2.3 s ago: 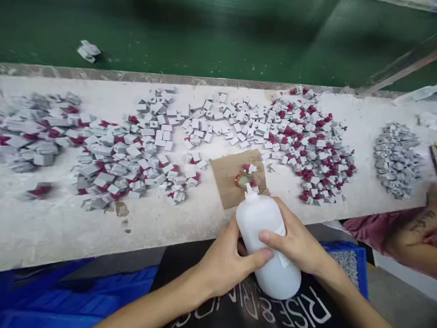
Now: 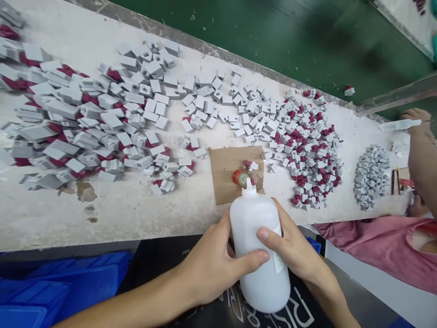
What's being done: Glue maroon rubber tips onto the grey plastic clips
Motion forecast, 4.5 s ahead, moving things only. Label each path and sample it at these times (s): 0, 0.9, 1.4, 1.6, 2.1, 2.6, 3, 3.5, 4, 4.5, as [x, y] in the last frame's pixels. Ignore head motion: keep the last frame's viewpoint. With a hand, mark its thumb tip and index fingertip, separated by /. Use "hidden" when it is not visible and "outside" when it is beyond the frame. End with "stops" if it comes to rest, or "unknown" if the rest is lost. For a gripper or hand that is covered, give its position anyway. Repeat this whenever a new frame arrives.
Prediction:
large white glue bottle: [259, 249] outside [409, 119] [402, 121] stops
grey clip with maroon tip: [349, 90] [349, 90] [349, 90] [349, 90] [334, 116] [312, 154] [279, 178] [264, 188] [263, 187] [260, 187]
left hand: [269, 253]/[253, 217] [307, 217]/[324, 157] [286, 152]/[270, 110] [317, 108]/[307, 89] [310, 78]/[314, 70] [310, 167]/[306, 152] [264, 168]/[274, 164] [253, 129]/[257, 129] [264, 149]/[262, 141] [264, 151]/[258, 146]
right hand: [253, 229]/[251, 208] outside [408, 104]/[423, 116] [395, 108]/[413, 114] [372, 164]/[378, 162] [309, 156]/[307, 151] [280, 183]/[280, 180] [266, 188]/[261, 188] [264, 189]/[260, 192] [261, 190]/[258, 193]

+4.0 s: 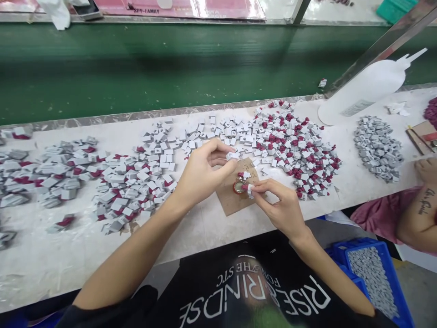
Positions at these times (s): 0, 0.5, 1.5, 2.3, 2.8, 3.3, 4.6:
grey clip with maroon tip: [249, 190] [248, 190] [278, 158] [271, 157] [226, 87] [224, 74] [126, 70]
grey clip with maroon tip: [322, 84] [322, 84] [322, 84] [322, 84] [266, 83] [254, 82] [250, 188]
small grey plastic cap: [233, 156] [230, 160] [257, 157] [253, 162] hidden hidden hidden
left hand: [237, 161]/[234, 156] [237, 163]/[233, 161] [266, 164]/[261, 158] [261, 170]/[256, 165] [224, 98]/[222, 94] [224, 89]/[221, 86] [228, 165]/[232, 161]
right hand: [253, 191]/[250, 194] [251, 192]/[249, 195] [277, 163]/[280, 162] [261, 167]/[264, 166] [265, 86]/[267, 85] [249, 93]/[255, 84] [251, 193]/[247, 192]

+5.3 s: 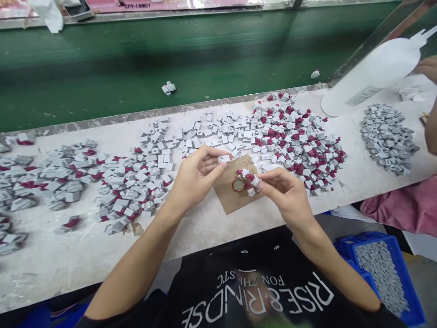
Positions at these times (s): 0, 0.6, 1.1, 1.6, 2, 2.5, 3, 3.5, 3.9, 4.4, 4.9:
grey clip with maroon tip: [253, 179] [276, 158] [272, 156] [261, 163] [249, 138] [224, 108] [197, 76] stops
grey clip with maroon tip: [315, 75] [315, 75] [315, 75] [315, 75] [315, 75] [306, 63] [296, 51] [282, 136] [270, 166] [255, 178] [254, 179]
small grey plastic cap: [224, 159] [255, 154] [262, 150] [260, 156] hidden hidden hidden hidden hidden hidden hidden
left hand: [228, 163]/[227, 158] [269, 161]/[259, 151] [274, 157]/[266, 151] [273, 162]/[268, 156] [265, 130]/[256, 127] unknown
right hand: [255, 182]/[256, 179] [283, 159]/[285, 156] [283, 156]/[284, 153] [270, 161]/[270, 157] [259, 126]/[256, 124] [242, 61]/[253, 61] [255, 89]/[262, 79] [270, 151]/[269, 146] [268, 174]/[267, 171] [260, 183]/[254, 183] [258, 183]/[252, 183]

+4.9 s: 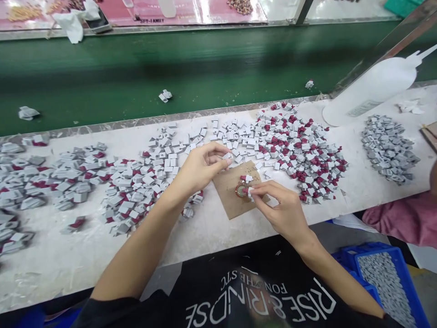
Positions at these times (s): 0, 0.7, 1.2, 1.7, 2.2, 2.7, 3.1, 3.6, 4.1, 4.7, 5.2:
grey clip with maroon tip: [249, 192] [283, 160] [278, 161] [269, 155] [218, 85] [43, 48] stops
grey clip with maroon tip: [309, 84] [309, 84] [309, 84] [309, 84] [279, 85] [248, 86] [257, 140] [259, 184] [254, 191] [245, 194] [308, 125]
small grey plastic cap: [227, 157] [257, 159] [259, 160] [255, 162] hidden hidden hidden hidden hidden hidden hidden
small grey plastic cap: hidden hidden hidden hidden hidden hidden hidden hidden hidden [219, 154] [236, 135]
left hand: [233, 162]/[230, 156] [266, 163]/[261, 156] [270, 166]/[264, 159] [266, 169]/[261, 164] [222, 99]/[216, 96] [236, 95]/[237, 96] [254, 144]/[253, 143] [226, 163]/[237, 161] [230, 159]/[230, 156] [229, 153]/[221, 151] [242, 137]/[235, 139]
right hand: [254, 195]/[248, 195] [279, 163]/[283, 161] [274, 165]/[276, 163] [264, 167]/[265, 164] [256, 89]/[260, 86] [246, 103]/[250, 92] [255, 153]/[256, 142] [261, 186]/[257, 183] [255, 194]/[250, 193] [246, 195]/[241, 199] [281, 141]/[269, 140]

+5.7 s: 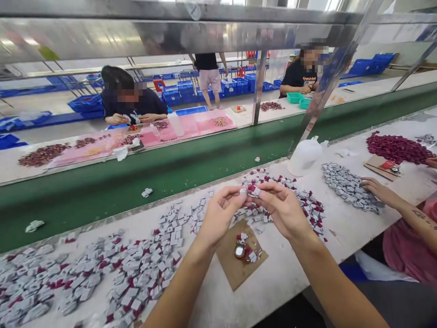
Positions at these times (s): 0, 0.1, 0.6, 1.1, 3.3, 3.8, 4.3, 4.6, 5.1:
grey clip with maroon tip: [253, 190] [254, 189] [252, 188] [243, 191] hidden hidden [163, 188] stops
grey clip with maroon tip: [257, 159] [257, 159] [257, 159] [257, 159] hidden hidden [250, 239] [243, 246] [243, 244]
right hand: [258, 189]/[257, 187] [259, 190]/[259, 188] [255, 191]/[255, 189] [242, 190]/[242, 189] unknown

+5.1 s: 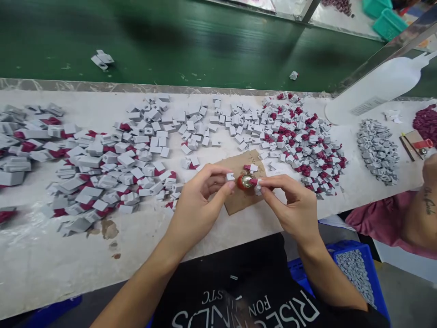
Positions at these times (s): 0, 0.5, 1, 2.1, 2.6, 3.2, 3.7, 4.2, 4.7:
grey clip with maroon tip: [256, 185] [256, 179] [289, 136] [248, 129] [225, 100] [200, 69] stops
grey clip with maroon tip: [294, 76] [294, 76] [294, 76] [294, 76] [269, 102] [237, 135] [251, 172] [257, 185] [249, 186]
small grey plastic cap: [230, 177] [238, 159] [275, 127] hidden hidden hidden hidden hidden hidden
left hand: [236, 182]/[233, 176] [243, 166]/[240, 159] [291, 134]/[278, 130] [264, 125]/[258, 123] unknown
right hand: [262, 187]/[256, 185] [265, 179]/[261, 178] [308, 132]/[306, 130] [261, 123]/[259, 124] [221, 55]/[228, 50] [267, 103]/[257, 96] [271, 170]/[273, 159] [270, 188]/[270, 186] [265, 187]/[262, 189]

